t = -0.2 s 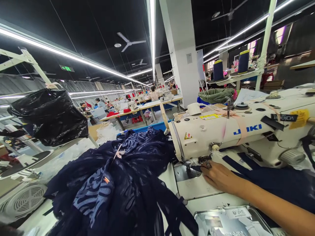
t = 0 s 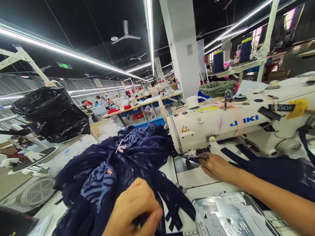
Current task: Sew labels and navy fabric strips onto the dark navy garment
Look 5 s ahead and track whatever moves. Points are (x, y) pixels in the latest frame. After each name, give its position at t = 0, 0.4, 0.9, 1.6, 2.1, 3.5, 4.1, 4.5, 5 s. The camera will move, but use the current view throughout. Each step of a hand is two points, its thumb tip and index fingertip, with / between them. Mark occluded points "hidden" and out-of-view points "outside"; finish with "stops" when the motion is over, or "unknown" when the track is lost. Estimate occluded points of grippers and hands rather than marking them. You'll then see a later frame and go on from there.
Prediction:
dark navy garment with straps: (162, 187) (165, 187) (171, 187) (185, 175) (186, 168) (178, 177) (181, 172) (183, 168) (173, 164)
small white label: hidden hidden hidden (238, 205) (189, 182) (183, 174) (185, 176) (185, 173) hidden
right hand: (203, 165)/(204, 167) (203, 164)/(203, 165) (222, 179)/(227, 185) (249, 211)/(243, 211) (197, 177)/(201, 177) (191, 167)/(183, 171) (185, 168)/(189, 172) (187, 168)/(189, 171) (208, 137)/(207, 135)

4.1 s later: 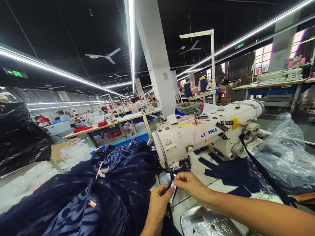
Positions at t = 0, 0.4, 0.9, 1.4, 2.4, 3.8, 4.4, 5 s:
dark navy garment with straps: (168, 189) (170, 184) (160, 181) (155, 188) (154, 191) (153, 187) stops
left hand: (176, 188)/(175, 192) (176, 187)/(175, 191) (178, 179)/(180, 184) (177, 190)/(175, 198) (173, 193)/(172, 202) (170, 192)/(172, 197) (171, 190)/(173, 197) (171, 190)/(173, 200)
right hand: (172, 182)/(176, 187) (174, 183)/(176, 186) (189, 150)/(187, 149) unknown

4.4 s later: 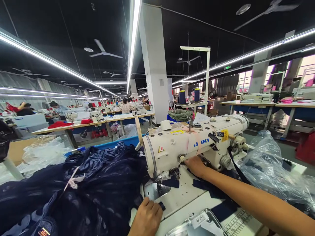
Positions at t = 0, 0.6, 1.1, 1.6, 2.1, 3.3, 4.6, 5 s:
short navy fabric strip: hidden (181, 182) (179, 191) (167, 202) (165, 204) (164, 206) (163, 192) (163, 190)
left hand: (157, 206)/(159, 214) (157, 205)/(158, 217) (159, 207)/(158, 218) (159, 209)/(159, 217) (161, 209)/(162, 211) (162, 210)/(160, 219) (161, 203)/(168, 205) (162, 199)/(167, 202)
right hand: (186, 161)/(184, 164) (184, 177)/(183, 180) (181, 197)/(181, 194) (172, 200)/(171, 206) (169, 200)/(169, 207) (171, 206)/(163, 212) (174, 192)/(164, 192) (171, 188)/(164, 191)

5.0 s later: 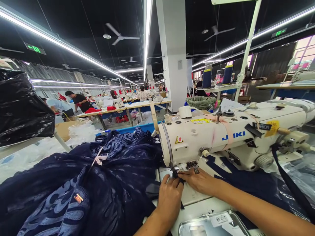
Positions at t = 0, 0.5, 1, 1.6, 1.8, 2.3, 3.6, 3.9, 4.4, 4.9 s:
dark navy garment with straps: (155, 186) (159, 181) (153, 176) (158, 176) (159, 175) (158, 172) (152, 174) (155, 171) (154, 171) (152, 174)
left hand: (176, 185)/(182, 190) (174, 184)/(180, 186) (166, 183)/(172, 178) (175, 182)/(176, 187) (170, 187)/(179, 184) (164, 190)/(176, 183) (164, 180)/(168, 172) (166, 178)/(169, 174) stops
right hand: (187, 177)/(178, 179) (186, 179)/(178, 177) (185, 189)/(177, 184) (185, 183)/(179, 186) (186, 185)/(179, 185) (186, 186)/(179, 185) (185, 189)/(183, 179) (193, 187)/(188, 185) (193, 185)/(189, 189) (192, 187)/(187, 189)

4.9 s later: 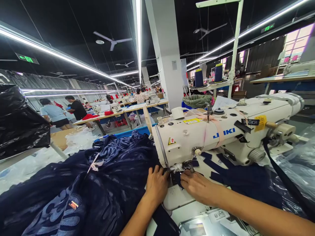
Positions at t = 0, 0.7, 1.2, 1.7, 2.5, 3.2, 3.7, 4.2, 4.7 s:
dark navy garment with straps: (147, 177) (145, 177) (130, 196) (130, 196) hidden hidden hidden hidden hidden
dark navy garment with straps: hidden hidden (163, 222) (155, 227) (170, 191) (167, 194) (163, 189) (162, 189) (163, 192)
small white label: hidden hidden hidden hidden (231, 215) (216, 212) (178, 207) (187, 206) (169, 197)
left hand: (165, 179)/(169, 174) (165, 175)/(168, 176) (159, 215)/(166, 216) (149, 230)/outside (175, 189)/(175, 191) (173, 193)/(171, 197) (170, 191)/(170, 194) (169, 190)/(169, 189) (171, 191)/(172, 194)
right hand: (191, 187)/(186, 189) (190, 179)/(185, 182) (190, 177)/(188, 178) (205, 175)/(200, 175) (236, 219)/(237, 219) (233, 223)/(235, 223) (177, 203)/(176, 200) (183, 198)/(184, 201) (170, 187)/(174, 189)

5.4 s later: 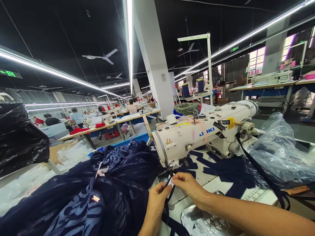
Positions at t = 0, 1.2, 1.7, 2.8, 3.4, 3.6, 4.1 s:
dark navy garment with straps: (166, 190) (164, 176) (164, 180) (157, 188) (156, 190) (153, 190) (155, 192)
short navy fabric strip: hidden hidden (189, 177) (178, 187) (178, 188) (177, 189) (176, 180)
left hand: (174, 185)/(173, 187) (174, 186)/(176, 190) (174, 187)/(174, 196) (177, 191)/(177, 192) (177, 192)/(177, 198) (174, 193)/(174, 199) (174, 191)/(180, 194)
right hand: (171, 180)/(174, 184) (196, 154)/(191, 155) (197, 186)/(195, 184) (180, 182)/(182, 188) (185, 192)/(182, 196) (188, 196)/(179, 191) (186, 179)/(177, 181)

